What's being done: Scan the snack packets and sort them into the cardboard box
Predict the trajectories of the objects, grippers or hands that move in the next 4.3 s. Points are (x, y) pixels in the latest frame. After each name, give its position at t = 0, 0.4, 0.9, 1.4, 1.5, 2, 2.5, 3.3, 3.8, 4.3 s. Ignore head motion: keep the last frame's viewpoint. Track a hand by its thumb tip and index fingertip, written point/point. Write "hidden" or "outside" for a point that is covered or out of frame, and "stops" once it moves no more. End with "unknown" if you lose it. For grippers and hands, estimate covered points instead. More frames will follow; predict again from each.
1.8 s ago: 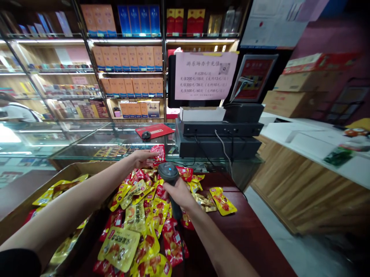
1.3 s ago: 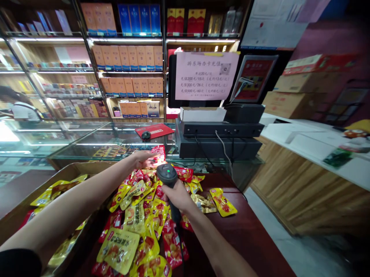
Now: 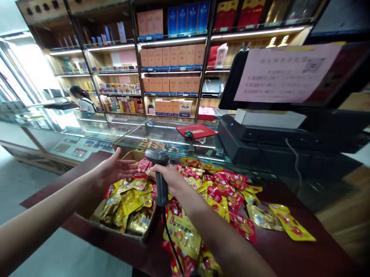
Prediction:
handheld barcode scanner: (160, 174) (191, 182) (225, 198) (232, 190) (237, 190) (242, 196) (240, 195) (242, 193) (200, 177) (171, 165)
red snack packet: (143, 168) (141, 171) (138, 175) stops
pale gold snack packet: hidden hidden (195, 185) (200, 175) (201, 173) (221, 163) (219, 162) (219, 174) (177, 169) (140, 181)
left hand: (122, 149)/(137, 162) (151, 155)/(160, 164) (198, 195)/(195, 184) unknown
right hand: (150, 169)/(152, 168) (182, 177)/(181, 173) (217, 192)/(215, 188) (224, 186)/(220, 182) (227, 186)/(223, 181) (232, 194)/(233, 193) (231, 192)/(232, 192) (234, 187)/(231, 182) (191, 172)/(190, 168) (164, 161)/(163, 158)

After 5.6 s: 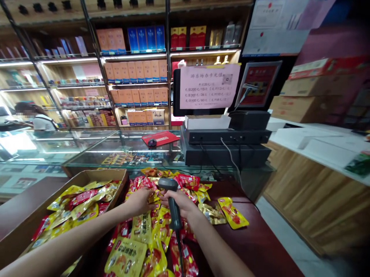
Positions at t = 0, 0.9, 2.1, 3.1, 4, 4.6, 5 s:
handheld barcode scanner: (172, 199) (176, 193) (177, 191) (103, 187) (217, 206) (228, 218) (208, 212)
yellow snack packet: (153, 197) (155, 186) (159, 181) (72, 191) hidden hidden hidden
shiny gold snack packet: (212, 213) (212, 213) (212, 213) (212, 213) (212, 213) (209, 215) (194, 211)
left hand: (156, 207)/(157, 197) (158, 183)/(158, 181) (160, 177)/(159, 173) (77, 167)/(86, 171) (181, 188)/(183, 188) (205, 202)/(203, 206) (201, 213)/(193, 207)
right hand: (165, 196)/(163, 194) (168, 188)/(166, 182) (168, 188)/(168, 188) (91, 183)/(94, 179) (209, 198)/(208, 196) (219, 209)/(218, 208) (198, 203)/(198, 200)

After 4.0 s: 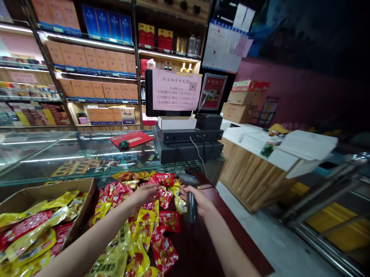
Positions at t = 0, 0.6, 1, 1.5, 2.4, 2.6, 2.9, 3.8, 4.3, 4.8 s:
handheld barcode scanner: (191, 195) (199, 203) (184, 202) (173, 208) (170, 207) (170, 207) (166, 199) (50, 203) (167, 190) (213, 198)
shiny gold snack packet: (180, 203) (184, 205) (172, 205) (162, 172) (161, 174) (161, 174) (150, 182) (0, 226) hidden hidden
left hand: (159, 186)/(160, 185) (181, 194)/(179, 198) (178, 204)/(171, 201) (165, 175)/(162, 169) (163, 176)/(163, 170) (164, 176)/(163, 170) (152, 181)/(150, 177) outside/(20, 192) (141, 173)/(150, 183) (188, 183)/(193, 192)
right hand: (184, 190)/(183, 188) (192, 198)/(191, 196) (176, 196)/(175, 194) (163, 203)/(165, 204) (162, 203)/(163, 206) (162, 204)/(163, 206) (157, 194)/(158, 190) (26, 204)/(31, 201) (158, 185)/(158, 183) (205, 194)/(205, 192)

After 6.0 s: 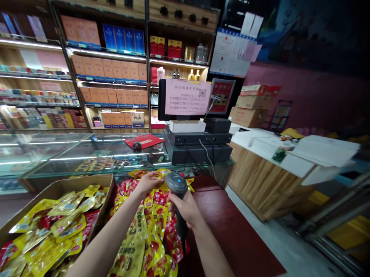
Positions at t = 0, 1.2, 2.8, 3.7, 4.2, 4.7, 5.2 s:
handheld barcode scanner: (179, 199) (178, 197) (194, 203) (200, 239) (194, 226) (193, 214) (187, 217)
yellow and red snack packet: (162, 180) (158, 187) hidden hidden hidden hidden hidden
red snack packet: (175, 241) (175, 241) (175, 241) (175, 241) (171, 214) (166, 196) (167, 194)
left hand: (165, 180)/(160, 175) (159, 176)/(160, 182) (166, 178)/(175, 193) (162, 224)/(167, 226) (179, 221)/(173, 206) (175, 198)/(172, 190) (176, 195)/(172, 188)
right hand: (167, 194)/(169, 200) (170, 192)/(170, 188) (187, 198)/(186, 195) (192, 233)/(189, 226) (185, 224)/(182, 212) (182, 211)/(183, 211) (177, 214)/(179, 217)

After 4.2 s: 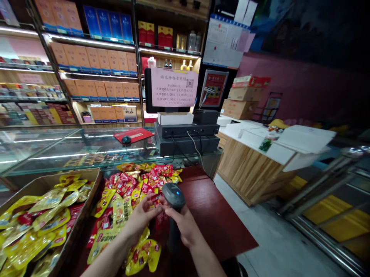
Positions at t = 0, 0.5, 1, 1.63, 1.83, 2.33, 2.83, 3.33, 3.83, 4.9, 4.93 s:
handheld barcode scanner: (174, 211) (173, 200) (168, 204) (168, 204) (168, 204) (130, 183) (71, 179) (167, 185) (182, 199) (180, 210) (179, 209)
red snack packet: (157, 203) (154, 187) (156, 185) (156, 185) (156, 184) (122, 182) (84, 186) stops
red snack packet: (165, 206) (165, 206) (165, 206) (165, 206) (165, 206) (165, 206) (165, 206) (165, 206) (165, 206) (162, 195) (162, 193)
left hand: (161, 207)/(158, 195) (158, 187)/(157, 180) (161, 184)/(158, 178) (161, 186)/(159, 180) (160, 186)/(158, 179) (108, 167)/(116, 174) (39, 161)/(56, 169) (143, 174)/(150, 183) (156, 206)/(160, 211) (165, 189)/(161, 189) (165, 188)/(161, 188)
right hand: (164, 209)/(164, 200) (163, 198)/(164, 198) (159, 201)/(161, 204) (158, 201)/(160, 204) (158, 201)/(160, 203) (119, 180)/(122, 178) (55, 175)/(60, 172) (159, 176)/(160, 176) (175, 197)/(173, 196) (171, 209)/(171, 212) (170, 208)/(170, 212)

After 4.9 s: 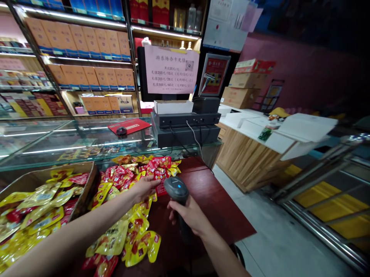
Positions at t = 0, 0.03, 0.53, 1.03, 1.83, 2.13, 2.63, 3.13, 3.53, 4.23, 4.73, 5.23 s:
handheld barcode scanner: (180, 203) (179, 202) (175, 199) (176, 198) (98, 182) (26, 206) (91, 191) (174, 191) (165, 193) (168, 190) (164, 194) (162, 194)
red snack packet: (161, 187) (160, 186) (160, 182) (160, 179) (77, 185) outside outside hidden hidden hidden hidden hidden
small yellow snack packet: (146, 195) (146, 195) (146, 195) (146, 195) (146, 195) (146, 195) (146, 195) (146, 195) (146, 195) (152, 174) (154, 163) (153, 163)
left hand: (163, 181)/(160, 181) (163, 180)/(159, 180) (163, 177)/(156, 179) (163, 180)/(161, 178) (64, 165)/(80, 172) outside (36, 180)/(63, 190) (143, 165)/(151, 174) (144, 175)/(149, 182) (153, 172)/(151, 171) (154, 161)/(153, 160) (153, 161)/(151, 160)
right hand: (169, 202)/(170, 205) (169, 202)/(169, 205) (165, 197)/(167, 201) (165, 196)/(168, 203) (82, 180)/(89, 175) outside/(4, 201) (71, 194)/(76, 185) (167, 185)/(167, 183) (159, 187)/(158, 187) (158, 188)/(158, 186) (156, 194)/(157, 197) (153, 192)/(154, 194)

